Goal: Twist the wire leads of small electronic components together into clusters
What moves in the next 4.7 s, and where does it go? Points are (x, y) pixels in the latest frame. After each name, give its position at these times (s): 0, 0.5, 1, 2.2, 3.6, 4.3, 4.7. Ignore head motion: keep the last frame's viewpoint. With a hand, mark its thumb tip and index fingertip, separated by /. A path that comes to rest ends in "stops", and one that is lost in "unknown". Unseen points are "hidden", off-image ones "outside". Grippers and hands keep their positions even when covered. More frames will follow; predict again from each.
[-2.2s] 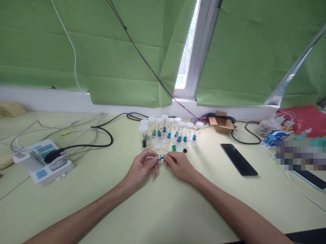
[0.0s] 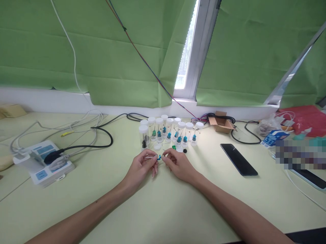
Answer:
right hand: (163, 158)/(163, 158) (163, 160)/(163, 157) (163, 159)/(163, 160) (163, 161)/(163, 159) (163, 162)/(164, 158) (164, 158)/(168, 166) (163, 158)/(165, 164)

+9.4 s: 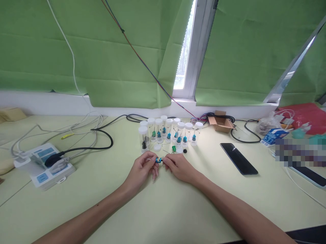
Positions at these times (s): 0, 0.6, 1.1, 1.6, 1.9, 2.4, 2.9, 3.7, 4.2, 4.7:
right hand: (164, 158)/(168, 169) (163, 163)/(163, 160) (164, 160)/(165, 166) (162, 162)/(161, 160) (162, 164)/(163, 160) (163, 160)/(166, 168) (163, 158)/(164, 165) (162, 162)/(164, 163) (164, 158)/(168, 171) (162, 165)/(162, 160)

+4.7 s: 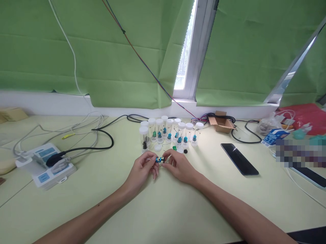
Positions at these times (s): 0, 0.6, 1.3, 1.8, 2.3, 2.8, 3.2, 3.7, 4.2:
right hand: (163, 165)/(163, 160) (163, 162)/(165, 167) (163, 165)/(163, 160) (163, 163)/(163, 163) (164, 159)/(167, 169) (163, 164)/(163, 161) (163, 162)/(163, 164) (164, 159)/(168, 170) (162, 166)/(162, 158)

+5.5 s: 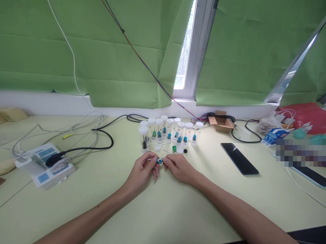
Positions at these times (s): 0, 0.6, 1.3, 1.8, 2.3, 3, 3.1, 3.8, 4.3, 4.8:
right hand: (164, 159)/(168, 170) (162, 165)/(163, 159) (163, 161)/(165, 166) (162, 161)/(163, 164) (162, 165)/(163, 162) (164, 159)/(168, 170) (164, 159)/(168, 171) (161, 166)/(163, 162) (163, 162)/(165, 166) (163, 159)/(165, 168)

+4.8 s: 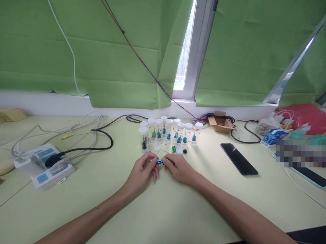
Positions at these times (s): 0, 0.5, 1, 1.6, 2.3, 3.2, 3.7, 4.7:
right hand: (163, 159)/(165, 168) (162, 166)/(162, 161) (162, 164)/(163, 165) (163, 159)/(166, 169) (162, 165)/(162, 163) (161, 164)/(161, 161) (162, 165)/(163, 166) (162, 166)/(163, 161)

